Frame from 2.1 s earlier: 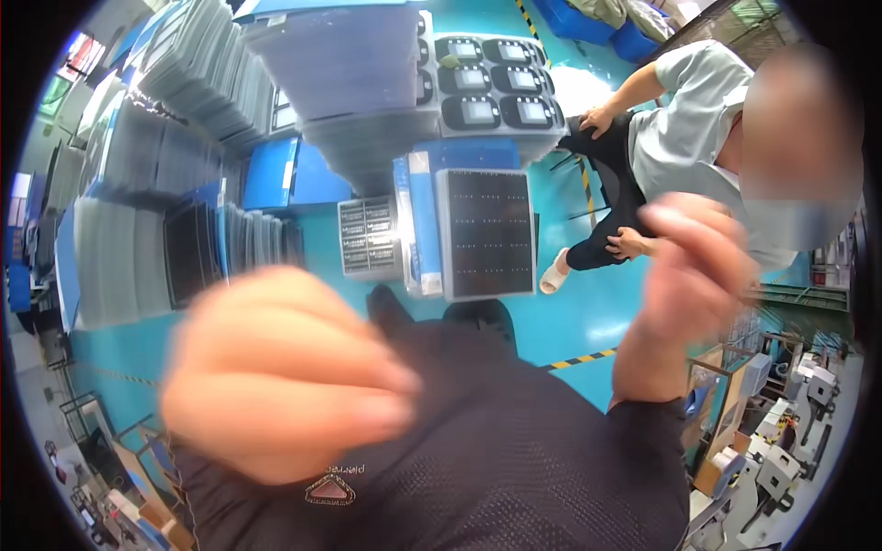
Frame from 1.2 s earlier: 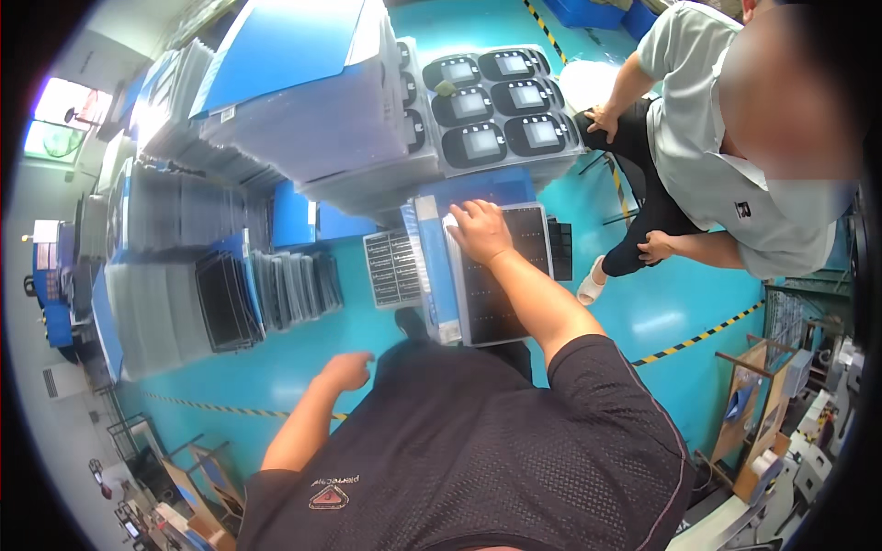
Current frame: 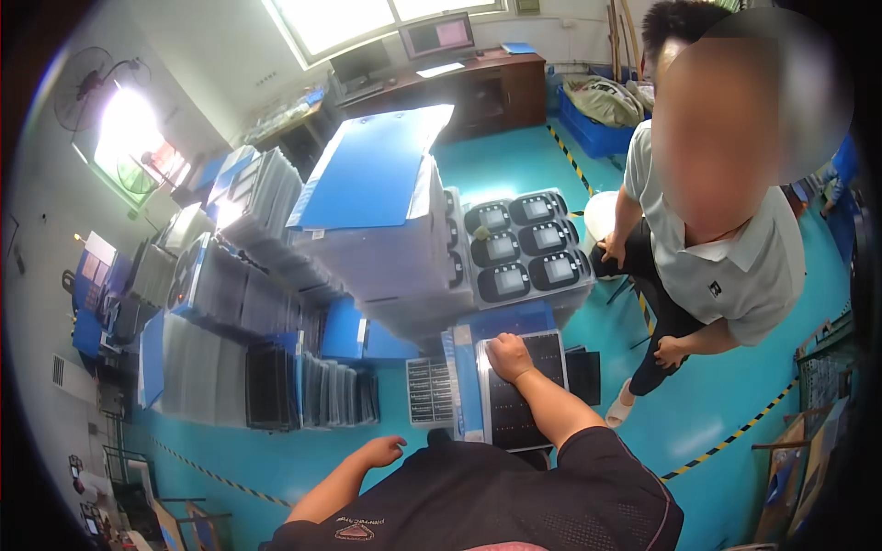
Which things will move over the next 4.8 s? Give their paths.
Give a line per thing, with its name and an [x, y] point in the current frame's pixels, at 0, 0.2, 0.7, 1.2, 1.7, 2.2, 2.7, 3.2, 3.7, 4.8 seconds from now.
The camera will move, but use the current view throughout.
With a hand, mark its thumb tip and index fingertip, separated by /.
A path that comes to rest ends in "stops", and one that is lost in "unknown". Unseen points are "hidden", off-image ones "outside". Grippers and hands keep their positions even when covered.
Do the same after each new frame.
black plastic sheet: [524, 393] [524, 393] [519, 392] [401, 390] [344, 457] [320, 436] [270, 387] stops
black plastic sheet: hidden hidden hidden [524, 391] [524, 391] [524, 391] [524, 391] [524, 391] [524, 391] [414, 383]
clear plastic film: hidden hidden [516, 387] [460, 381] [511, 382] [514, 394] [513, 398] [506, 388] [508, 388] [516, 391]
left hand: [400, 451]/[405, 442] [415, 431]/[420, 422] [483, 331]/[495, 332] [332, 387]/[342, 384] [291, 418]/[300, 424] [266, 399]/[273, 409] [349, 448]/[337, 443] [415, 448]/[409, 436] [439, 419]/[438, 406] [359, 377]/[371, 371]
right hand: [490, 345]/[493, 347] [490, 340]/[493, 339] [488, 339]/[491, 334] [482, 365]/[484, 361] [478, 351]/[480, 335] [494, 346]/[492, 336] [494, 350]/[492, 342] [487, 349]/[489, 348] [491, 345]/[492, 343] [521, 374]/[542, 374]

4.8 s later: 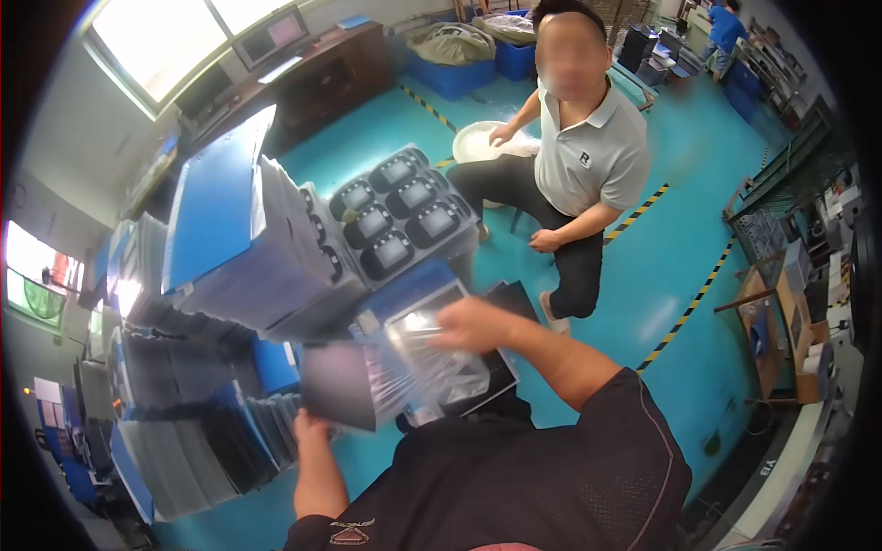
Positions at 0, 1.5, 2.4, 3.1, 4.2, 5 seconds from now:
black plastic sheet: [356, 384] [237, 441] [237, 441] [237, 441] hidden hidden
black plastic sheet: [458, 361] [458, 361] [458, 361] [315, 452] [237, 443] [237, 443]
clear plastic film: [434, 361] [453, 340] [450, 339] [466, 352] [447, 353] [449, 340]
left hand: [304, 399]/[312, 390] [287, 471]/[274, 473] [393, 375]/[389, 364] [263, 467]/[269, 461] [387, 465]/[372, 452] [373, 430]/[365, 416]
right hand: [432, 344]/[454, 335] [407, 323]/[402, 315] [404, 324]/[408, 321] [443, 306]/[455, 296] [400, 327]/[399, 324] [400, 325]/[404, 326]

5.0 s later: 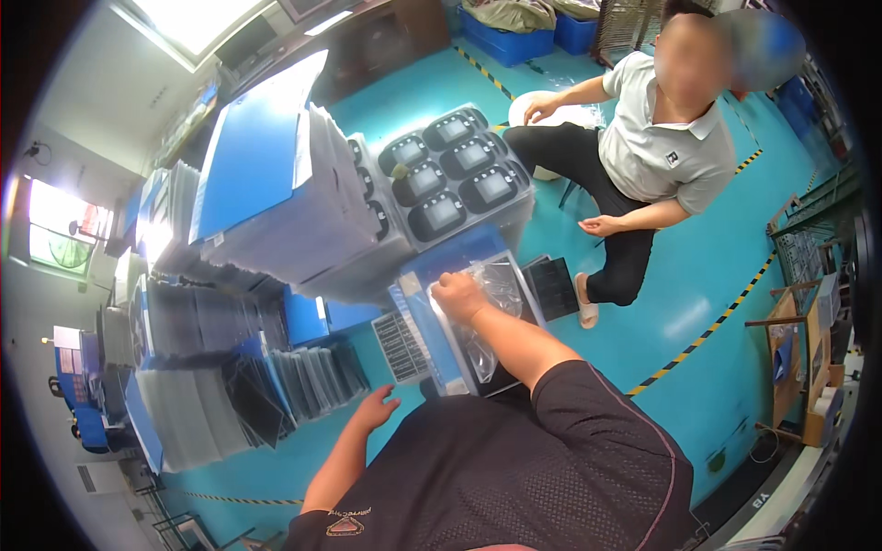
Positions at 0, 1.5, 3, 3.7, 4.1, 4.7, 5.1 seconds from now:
black plastic sheet: [491, 328] [477, 339] [244, 399] [252, 394] stops
clear plastic film: [489, 314] [488, 327] [489, 321] [489, 329] [490, 327] [481, 326] [482, 339]
left hand: [398, 399]/[391, 383] [416, 301]/[427, 296] [265, 405]/[245, 408] [291, 422]/[265, 412] [391, 439]/[372, 423] [401, 379]/[395, 363] [411, 303]/[425, 299]
right hand: [440, 292]/[444, 294] [424, 304]/[429, 301] [449, 289]/[450, 283] [451, 289]/[451, 285] [448, 289]/[452, 284] [440, 290]/[445, 287] [427, 323]/[437, 320]

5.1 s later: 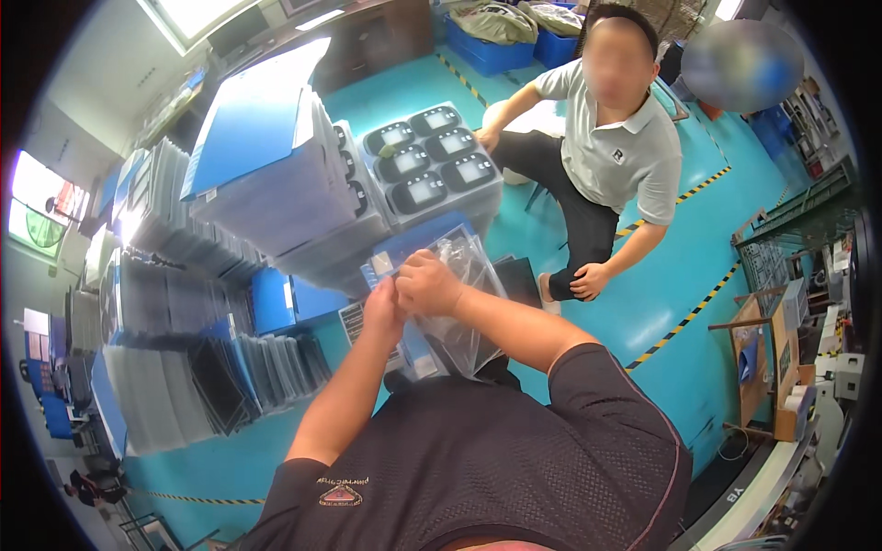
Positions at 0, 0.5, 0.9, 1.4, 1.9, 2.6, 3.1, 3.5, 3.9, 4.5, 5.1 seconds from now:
black plastic sheet: [448, 313] [318, 376] [326, 411] [224, 398] [220, 383] [220, 383] [220, 383] [220, 383] [220, 383] hidden hidden
black plastic sheet: hidden [460, 306] [460, 306] [460, 306] [460, 306] [460, 306] [379, 308] [314, 413] [302, 422] [214, 383] [214, 383]
clear plastic film: [452, 306] [514, 294] [454, 311] [451, 310] [455, 305] [450, 309] [449, 296] [451, 309] [451, 300] [458, 298] [444, 305]
left hand: [384, 277]/[397, 274] [261, 392]/[273, 383] [266, 402]/[276, 404] [186, 396]/[172, 409] [364, 385]/[348, 373] [409, 294]/[405, 286] [316, 316]/[324, 310] [259, 400]/[268, 399] [245, 406]/[249, 409] [336, 404]/[325, 394] [368, 359]/[362, 346]
right hand: [401, 290]/[410, 287] [485, 247]/[505, 242] [410, 282]/[401, 261] [413, 279]/[409, 269] [419, 273]/[419, 270] [413, 274]/[416, 270] [461, 275]/[477, 277] [418, 281]/[414, 260] [416, 276]/[410, 262] [419, 268]/[416, 265] [412, 269]/[410, 266]

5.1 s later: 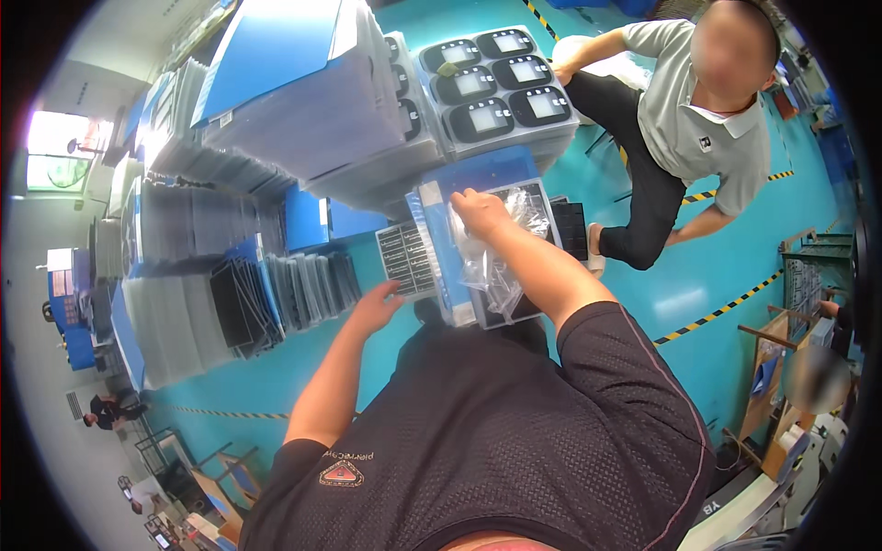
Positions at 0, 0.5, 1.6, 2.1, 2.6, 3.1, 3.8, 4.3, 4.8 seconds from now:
black plastic sheet: [507, 256] [507, 256] [501, 259] [418, 258] [320, 353] [289, 354] [239, 308] stops
black plastic sheet: hidden hidden hidden [513, 259] [513, 259] [513, 259] [513, 259] [470, 262] [315, 348]
clear plastic film: [493, 252] [493, 254] [509, 251] [505, 264] [507, 250] [511, 246] [507, 240] [487, 256] [499, 252]
left hand: [401, 299]/[397, 283] [397, 319]/[394, 305] [450, 215]/[456, 211] [362, 254]/[369, 250] [265, 347]/[271, 344] [234, 343]/[235, 344] [403, 315]/[397, 303] [410, 219]/[422, 218] [262, 348]/[271, 342]
right hand: [464, 206]/[462, 202] [462, 205]/[461, 201] [462, 226]/[470, 223] [513, 228]/[531, 227] [462, 219]/[460, 195] [462, 215]/[458, 203] [463, 206]/[466, 202] [440, 248]/[452, 240] [463, 220]/[462, 200]

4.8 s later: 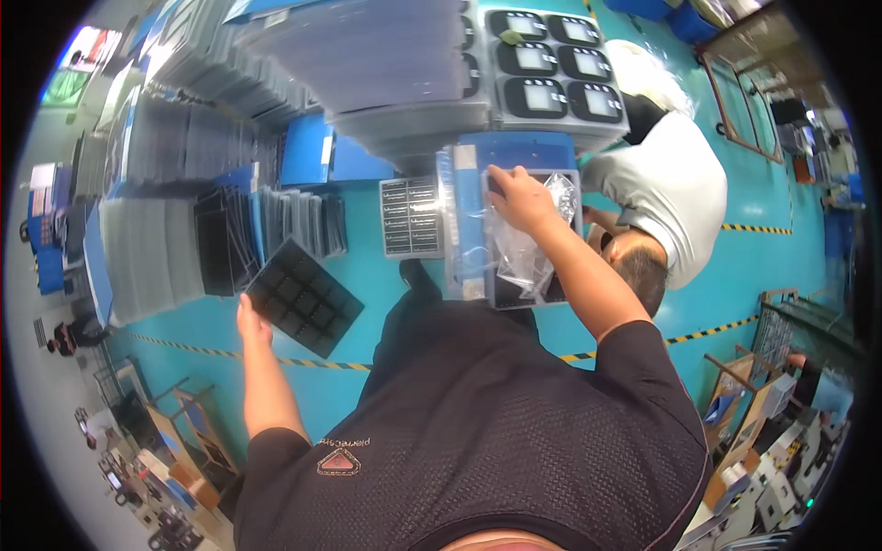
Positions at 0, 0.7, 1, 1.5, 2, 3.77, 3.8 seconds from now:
black plastic sheet: [302, 298] [219, 249] [226, 247] [226, 247] [226, 247] hidden hidden
black plastic sheet: [533, 240] [533, 240] [533, 240] [533, 240] [447, 221] [227, 243] [227, 243]
clear plastic film: [528, 234] [529, 232] [518, 215] [521, 225] [484, 239] [523, 232] [524, 232]
left hand: [243, 290]/[253, 285] [236, 259]/[210, 256] [360, 312]/[346, 289] [447, 212]/[439, 194] [389, 167]/[400, 170] [388, 303]/[374, 282] [390, 300]/[377, 278]
right hand: [498, 193]/[501, 172] [505, 191]/[505, 179] [490, 186]/[490, 184] [491, 184]/[494, 179] [442, 227]/[458, 217] [493, 188]/[494, 184] [494, 187]/[496, 184]

